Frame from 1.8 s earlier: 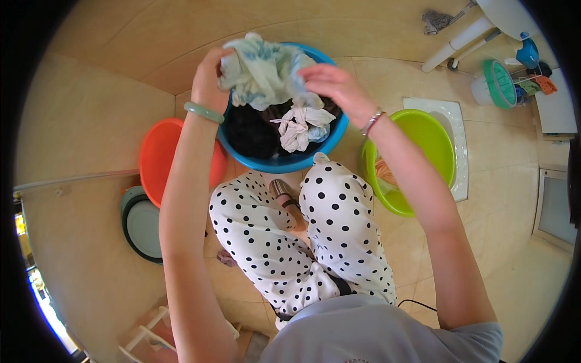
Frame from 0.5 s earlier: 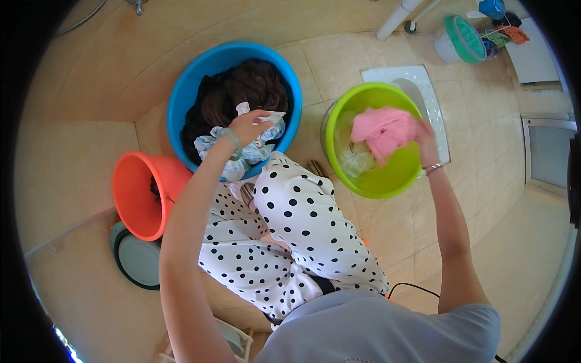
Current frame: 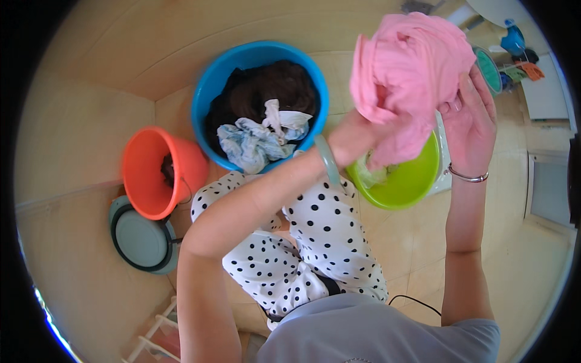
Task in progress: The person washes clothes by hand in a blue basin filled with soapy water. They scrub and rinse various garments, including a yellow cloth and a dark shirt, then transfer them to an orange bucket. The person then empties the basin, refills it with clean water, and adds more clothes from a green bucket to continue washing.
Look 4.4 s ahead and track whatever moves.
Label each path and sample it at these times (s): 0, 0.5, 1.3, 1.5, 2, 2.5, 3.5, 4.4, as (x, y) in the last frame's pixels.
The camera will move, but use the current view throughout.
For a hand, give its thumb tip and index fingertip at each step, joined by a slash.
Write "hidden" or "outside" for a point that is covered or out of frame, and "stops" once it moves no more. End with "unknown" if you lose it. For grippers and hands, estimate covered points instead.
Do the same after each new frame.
pink garment: (410, 80) (245, 75) (244, 106) stops
plain white garment: (370, 172) (370, 172) (368, 156) (368, 156) (368, 157) (424, 161) (303, 94) (292, 103)
left hand: (402, 127)/(394, 105) (204, 63)/(206, 61) (356, 117)/(354, 109) (361, 127)/(358, 120) (355, 131)/(353, 126) (371, 135)/(376, 109) (299, 130)/(304, 105) (312, 127)/(313, 109)
right hand: (470, 82)/(460, 60) (295, 58)/(302, 62) (369, 160)/(372, 156) (363, 168)/(373, 151) (376, 171)/(377, 166) (469, 164)/(461, 140) (303, 141)/(303, 142) (368, 164)/(380, 157)

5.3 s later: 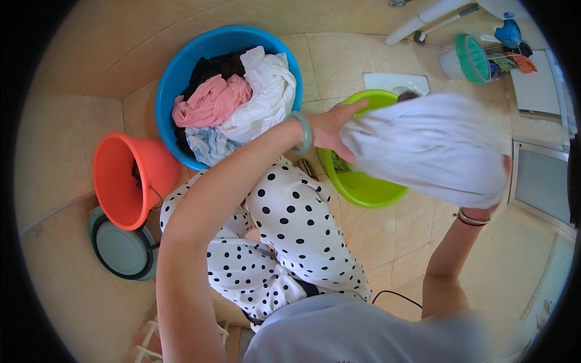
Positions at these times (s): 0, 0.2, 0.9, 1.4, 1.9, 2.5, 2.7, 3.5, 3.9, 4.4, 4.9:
off-white garment with brown trim: (425, 150) (464, 123) (195, 97) (196, 109) (202, 107) stops
grey-green patterned garment: (340, 162) (340, 162) (340, 162) (340, 162) (340, 162) (340, 162) (340, 162) (340, 162) (322, 125) (368, 72) outside
lime green bucket: (368, 152) (368, 152) (368, 152) (368, 152) (368, 152) (368, 152) (368, 152) (352, 116) (350, 119) (362, 109) (362, 109)
left hand: (355, 155)/(366, 102) (366, 118)/(367, 95) (173, 108)/(167, 97) (231, 136)/(220, 108) (233, 134)/(226, 107) (203, 140)/(198, 123) (212, 129)/(210, 114) (301, 111)/(299, 96) (294, 104)/(293, 93) (322, 65)/(310, 52) (205, 44)/(235, 30)
right hand: (488, 153)/(480, 142) (528, 146)/(521, 124) (228, 101)/(227, 90) (245, 136)/(238, 109) (239, 134)/(238, 110) (344, 91)/(347, 88) (345, 148)/(360, 129) (329, 131)/(332, 118) (330, 130)/(340, 118) (413, 89)/(410, 60) outside

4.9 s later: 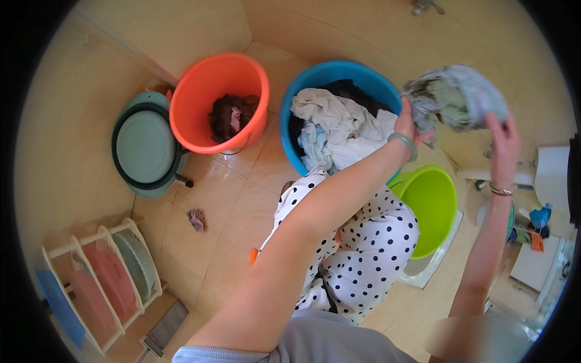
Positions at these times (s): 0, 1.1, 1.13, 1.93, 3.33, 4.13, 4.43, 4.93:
grey-green patterned garment: (452, 98) (350, 93) (350, 93) (350, 93) (351, 103) stops
left hand: (402, 95)/(415, 102) (348, 86)/(343, 85) (350, 88)/(345, 86) (363, 76)/(370, 76) (350, 111)/(345, 95) (350, 106)/(346, 92) (349, 104)/(345, 92) (348, 100)/(344, 91)
right hand: (488, 115)/(488, 104) (422, 99)/(409, 94) (421, 98)/(408, 93) (401, 87)/(392, 80) (352, 105)/(358, 104) (353, 100)/(360, 105) (353, 97)/(360, 105) (352, 93)/(360, 105)

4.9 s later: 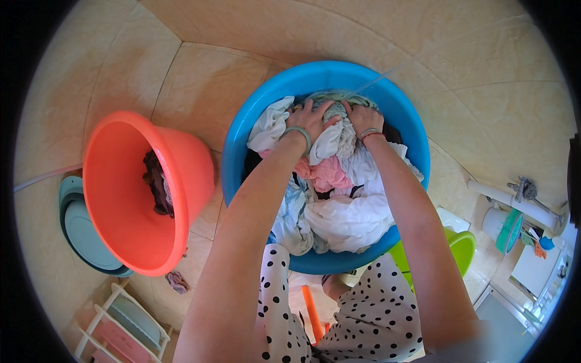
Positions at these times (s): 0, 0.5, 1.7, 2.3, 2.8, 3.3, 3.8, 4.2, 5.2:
off-white garment with brown trim: (273, 126) (273, 126) (273, 126) (273, 126) (273, 126) (273, 126) (273, 126) (273, 126) (296, 154)
grey-green patterned garment: (336, 106) (332, 106) (333, 106) (335, 105) (334, 103) (332, 104) (328, 103) (328, 103) (337, 141)
left hand: (338, 119)/(331, 100) (339, 117)/(329, 99) (339, 115)/(330, 98) (338, 114)/(329, 98) (345, 130)/(344, 112) (360, 145)/(353, 112) (361, 148)/(354, 115) unknown
right hand: (343, 102)/(354, 115) (345, 96)/(354, 105) (344, 98)/(352, 104) (341, 98)/(349, 102) (343, 100)/(350, 102) (345, 100)/(351, 101) (343, 97)/(352, 100) (345, 97)/(351, 103) (346, 185)/(338, 176)

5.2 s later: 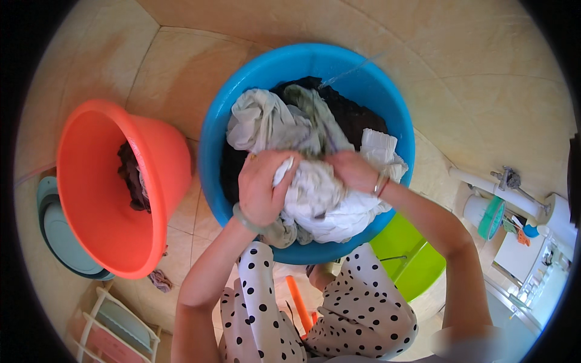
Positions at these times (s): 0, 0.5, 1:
off-white garment with brown trim: (277, 141) (259, 130) (259, 130)
grey-green patterned garment: (320, 127) (320, 154) (320, 154)
left hand: (294, 167)/(296, 160) (312, 172)/(304, 146) (308, 159)/(303, 136)
right hand: (329, 172)/(321, 163) (324, 124)/(326, 107) (311, 99)/(313, 104)

